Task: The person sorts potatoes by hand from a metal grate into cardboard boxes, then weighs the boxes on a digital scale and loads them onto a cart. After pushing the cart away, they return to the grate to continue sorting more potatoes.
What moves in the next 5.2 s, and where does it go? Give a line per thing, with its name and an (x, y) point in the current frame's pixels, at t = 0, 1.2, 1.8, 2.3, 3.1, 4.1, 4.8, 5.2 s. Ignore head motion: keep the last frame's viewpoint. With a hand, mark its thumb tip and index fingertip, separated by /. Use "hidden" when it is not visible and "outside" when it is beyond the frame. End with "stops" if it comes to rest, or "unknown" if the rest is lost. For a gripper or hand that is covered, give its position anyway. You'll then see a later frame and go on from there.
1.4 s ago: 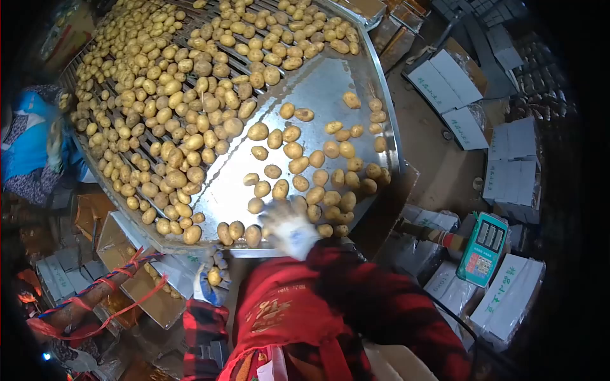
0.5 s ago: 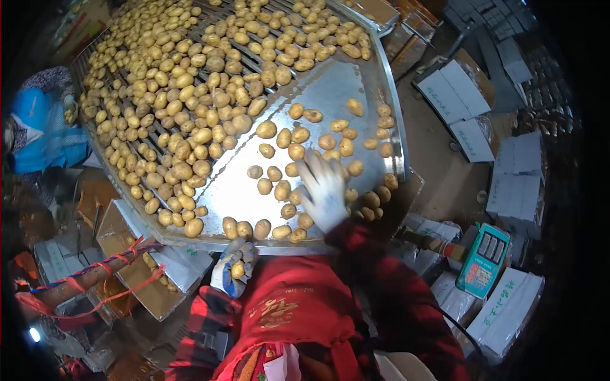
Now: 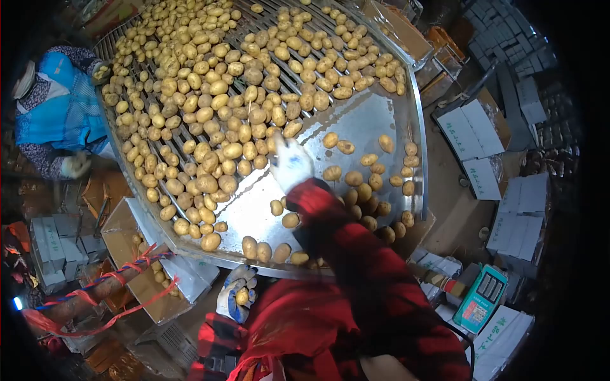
handful of yellow potatoes: (242, 296) (208, 311) (132, 318) (100, 282) hidden hidden hidden hidden
handful of yellow potatoes: hidden hidden hidden hidden (228, 249) (252, 261) (255, 271) (260, 286)
large yellow potato: (275, 145) (252, 297) hidden hidden hidden hidden hidden hidden
left hand: (242, 280)/(245, 266) (200, 302)/(206, 293) (127, 321)/(127, 310) (92, 280)/(94, 274) (162, 300)/(170, 289) (243, 245)/(259, 238) (255, 258)/(265, 240) (260, 264)/(275, 259)
right hand: (277, 160)/(278, 134) (233, 291)/(225, 284) (179, 303)/(163, 296) (281, 308)/(277, 300) (288, 281)/(289, 258) (286, 230)/(281, 215) (320, 223)/(322, 203) (388, 156)/(403, 139)

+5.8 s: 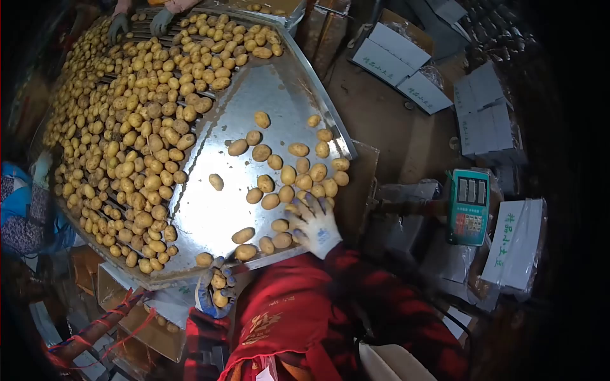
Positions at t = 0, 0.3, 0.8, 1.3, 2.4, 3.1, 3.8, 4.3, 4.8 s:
handful of yellow potatoes: (219, 290) (225, 302) (220, 306) (220, 302) (197, 310) (172, 299) (184, 287) stops
left hand: (206, 271)/(219, 260) (214, 287)/(227, 276) (206, 292)/(216, 280) (205, 287)/(216, 275) (177, 299)/(182, 287) (167, 291)/(166, 279) (161, 273)/(168, 265) (165, 267)/(173, 261) (165, 270)/(173, 261)
right hand: (296, 232)/(289, 213) (263, 269)/(255, 251) (268, 216)/(262, 192) (271, 196)/(272, 170) (143, 257)/(126, 247) (143, 139)/(144, 119) (224, 245)/(203, 225) (214, 178)/(205, 153) (171, 166)/(167, 144)

